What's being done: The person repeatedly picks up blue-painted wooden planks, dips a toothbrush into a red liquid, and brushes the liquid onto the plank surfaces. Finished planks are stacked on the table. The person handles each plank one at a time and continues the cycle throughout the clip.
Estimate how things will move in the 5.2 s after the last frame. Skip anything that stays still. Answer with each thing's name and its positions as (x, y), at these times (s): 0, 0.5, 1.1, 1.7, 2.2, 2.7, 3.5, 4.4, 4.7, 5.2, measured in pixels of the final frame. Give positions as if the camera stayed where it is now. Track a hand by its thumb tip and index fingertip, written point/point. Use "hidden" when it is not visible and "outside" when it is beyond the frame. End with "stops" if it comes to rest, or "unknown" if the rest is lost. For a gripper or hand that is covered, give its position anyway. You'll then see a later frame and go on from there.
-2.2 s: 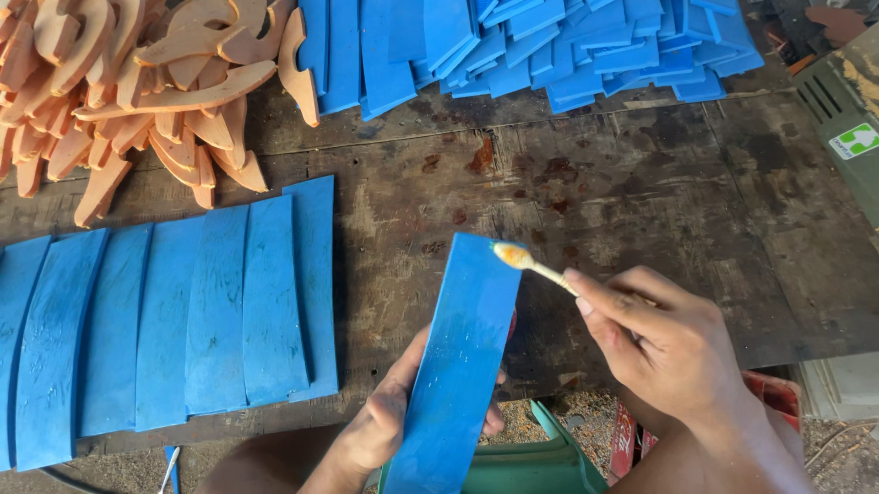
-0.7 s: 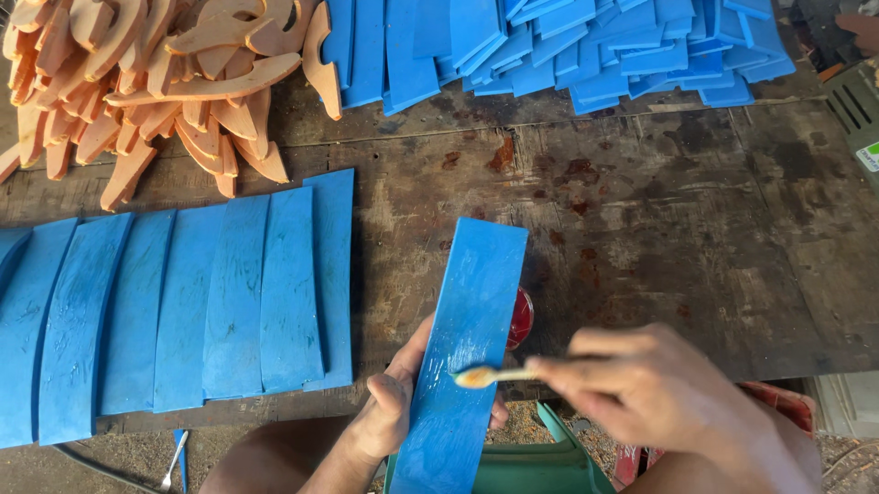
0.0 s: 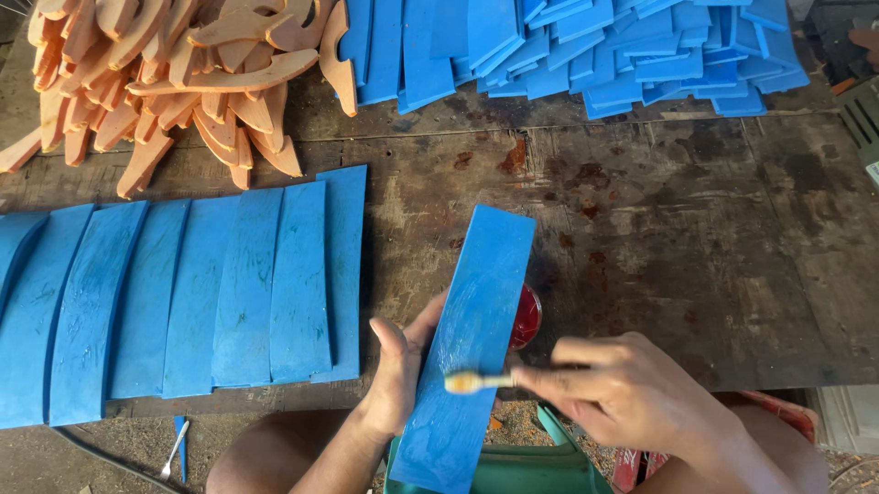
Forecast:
green and white toothbrush: (508, 380) (546, 357) (516, 419) (633, 233) (599, 258) (675, 231) (673, 240) (693, 236) (746, 209) (593, 256)
blue rectangular plank: (464, 350) (461, 343) (448, 330) (562, 366) (516, 331) (144, 285) (155, 287) (147, 303) stops
blue rectangular plank: (493, 25) (493, 25) (493, 25) (493, 25) (493, 25) (493, 25) (493, 25) (502, 8) (587, 261) (394, 205)
left hand: (368, 321)/(472, 285) (365, 309)/(455, 276) (358, 290)/(442, 259) (438, 371)/(516, 349) (457, 435)/(419, 312) (185, 315)/(60, 269) (195, 297)/(126, 267) (496, 11)/(469, 42) (555, 388)/(500, 268) (417, 323)/(414, 275)
right hand: (551, 390)/(519, 367) (573, 376)/(541, 359) (556, 434)/(529, 417) (646, 351)/(573, 262) (580, 354)/(553, 263) (630, 280)/(624, 220) (627, 290)/(623, 229) (654, 261)/(637, 227) (650, 247)/(680, 194) (604, 284)/(617, 259)

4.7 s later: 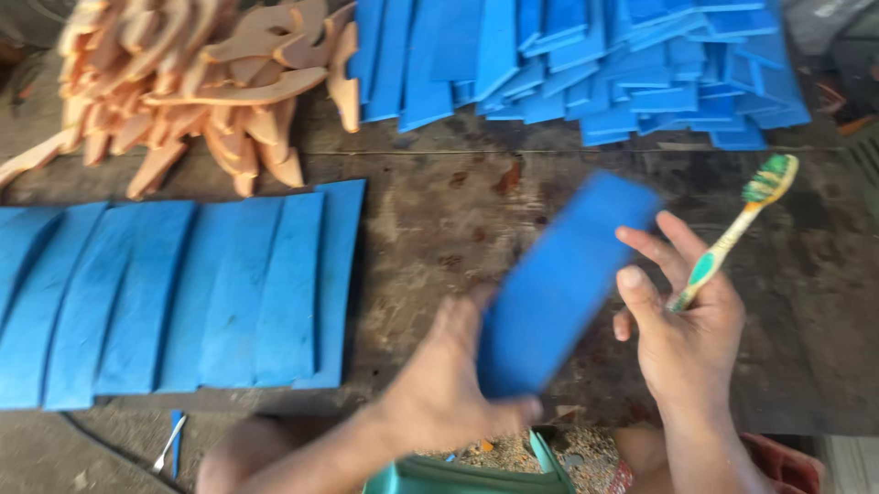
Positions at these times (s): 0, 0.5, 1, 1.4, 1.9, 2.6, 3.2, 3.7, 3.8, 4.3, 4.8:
green and white toothbrush: (724, 244) (576, 281) (520, 367) (533, 346) (528, 382) (644, 361) (561, 392) (647, 302) (595, 340) (581, 312) (596, 342)
blue rectangular plank: (563, 285) (375, 221) (287, 250) (216, 247) (295, 265) (307, 274) (352, 279) (362, 284) (359, 284) (352, 282) (383, 288)
left hand: (527, 410)/(483, 287) (394, 336)/(396, 289) (357, 340)/(333, 293) (358, 351)/(368, 290) (321, 297)/(363, 281) (286, 301)/(378, 286) (302, 302)/(397, 279) (319, 298)/(392, 276) (315, 296)/(399, 280) (304, 305)/(379, 280) (323, 302)/(413, 277)
right hand: (628, 275)/(662, 225) (585, 309)/(601, 285) (544, 396)/(533, 370) (571, 394)/(561, 363) (552, 408)/(543, 382) (674, 379)/(628, 367) (592, 400)/(575, 393) (674, 334)/(651, 308) (633, 360)/(614, 336) (607, 339)/(591, 313) (616, 364)/(599, 342)

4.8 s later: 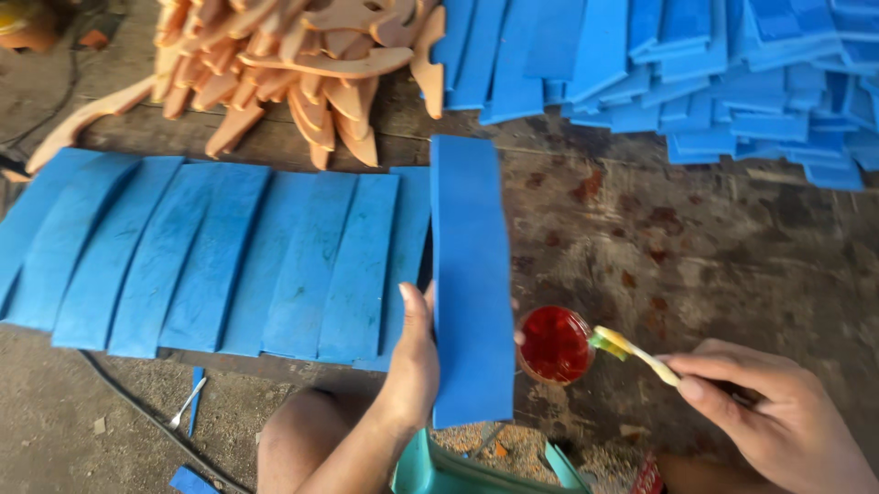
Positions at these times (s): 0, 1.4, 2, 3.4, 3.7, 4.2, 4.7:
green and white toothbrush: (657, 365) (610, 308) (577, 375) (592, 342) (618, 323) (661, 296) (651, 327)
blue rectangular plank: (471, 280) (523, 332) (522, 330) (548, 372) (555, 376) (563, 383) (542, 370)
left hand: (402, 285)/(487, 272) (415, 330)/(528, 301) (413, 344)/(510, 297) (474, 396)/(548, 326) (472, 410)/(558, 340) (516, 445)/(561, 331) (536, 453)/(546, 333)
right hand: (678, 390)/(659, 365) (629, 348)/(626, 318) (603, 394)/(590, 371) (617, 379)/(607, 350) (635, 359)/(629, 327) (677, 339)/(688, 301) (652, 362)/(656, 333)

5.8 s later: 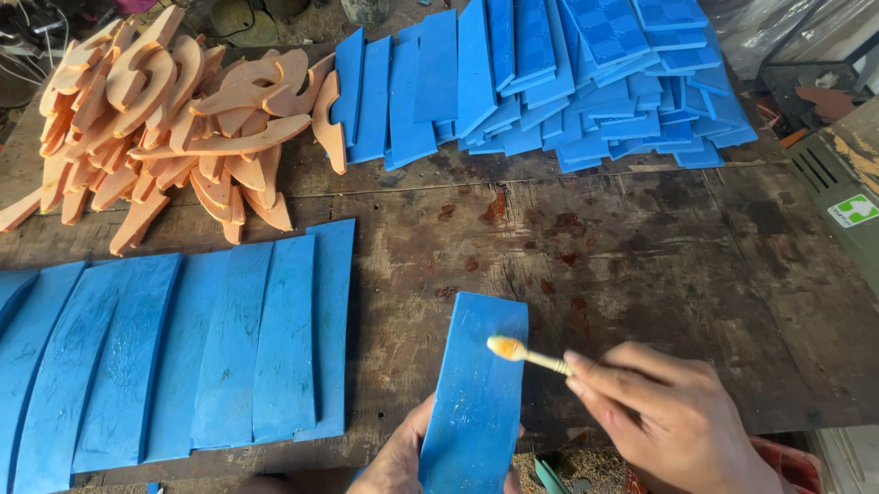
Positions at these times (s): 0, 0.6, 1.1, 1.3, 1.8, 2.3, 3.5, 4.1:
green and white toothbrush: (552, 364) (556, 367) (525, 403) (548, 373) (535, 378) (521, 394) (430, 417) (459, 350)
blue rectangular plank: (475, 401) (482, 408) (473, 401) (465, 394) (449, 386) (472, 396) outside (453, 458)
left hand: (452, 487)/(494, 381) (436, 486)/(494, 384) (415, 470)/(485, 375) (372, 461)/(485, 365) (354, 434)/(468, 352) (365, 406)/(493, 364) (290, 339)/(324, 311) (281, 301)/(306, 280)
right hand: (579, 392)/(566, 358) (582, 402)/(570, 368) (552, 422)/(536, 393) (573, 405)/(557, 380) (567, 408)/(553, 376) (548, 425)/(529, 404) outside/(455, 391) (441, 391)/(469, 372)

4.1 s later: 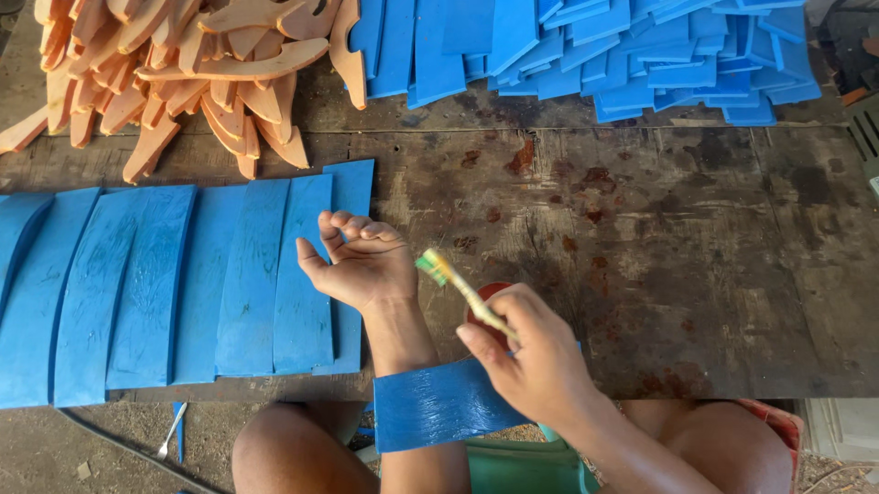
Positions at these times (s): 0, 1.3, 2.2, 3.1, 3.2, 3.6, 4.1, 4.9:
green and white toothbrush: (475, 302) (584, 333) (529, 363) (688, 362) (692, 328) (517, 315) (517, 314) (558, 268)
blue rectangular plank: (460, 401) (409, 348) (384, 322) (391, 326) (409, 335) (474, 365) (475, 369) (485, 379)
left hand: (297, 241)/(323, 221) (372, 295)/(425, 289) (324, 281)/(405, 276) (339, 288)/(417, 280) (358, 293)/(439, 289) (395, 330)/(484, 310) (405, 352)/(469, 305) (415, 372)/(483, 320)
right hand: (455, 340)/(483, 324) (570, 390)/(590, 331) (558, 394)/(541, 352) (711, 376)/(660, 350) (709, 355)/(665, 326) (539, 341)/(522, 315) (542, 336)/(521, 313) (587, 304)/(574, 268)

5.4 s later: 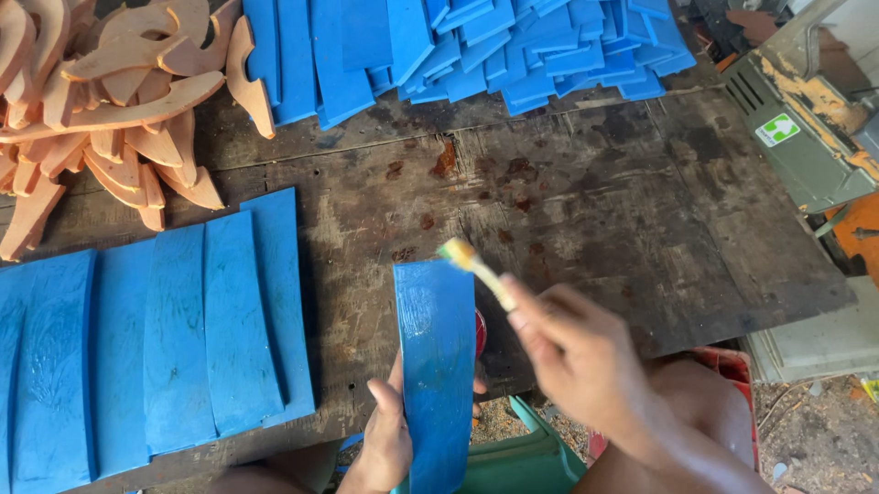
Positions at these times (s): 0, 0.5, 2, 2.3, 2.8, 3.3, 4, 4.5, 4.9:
green and white toothbrush: (494, 284) (489, 303) (497, 318) (472, 392) (463, 393) (492, 326) (476, 342) (504, 290) (533, 262)
blue rectangular plank: (437, 377) (435, 381) (436, 383) (432, 383) (433, 383) (419, 383) (409, 378) (424, 379) (431, 383)
left hand: (372, 386)/(438, 328) (371, 372)/(463, 366) (343, 376)/(448, 344) (333, 380)/(431, 331) (332, 381)/(437, 337) (320, 377)/(425, 329) (315, 391)/(434, 352) (334, 408)/(430, 343) (341, 425)/(442, 342)
right hand: (512, 325)/(497, 280) (524, 332)/(498, 298) (529, 343)/(500, 323) (513, 393)/(478, 379) (514, 389)/(471, 385) (522, 358)/(492, 340) (504, 360)/(475, 339) (527, 322)/(504, 284) (550, 300)/(533, 263)

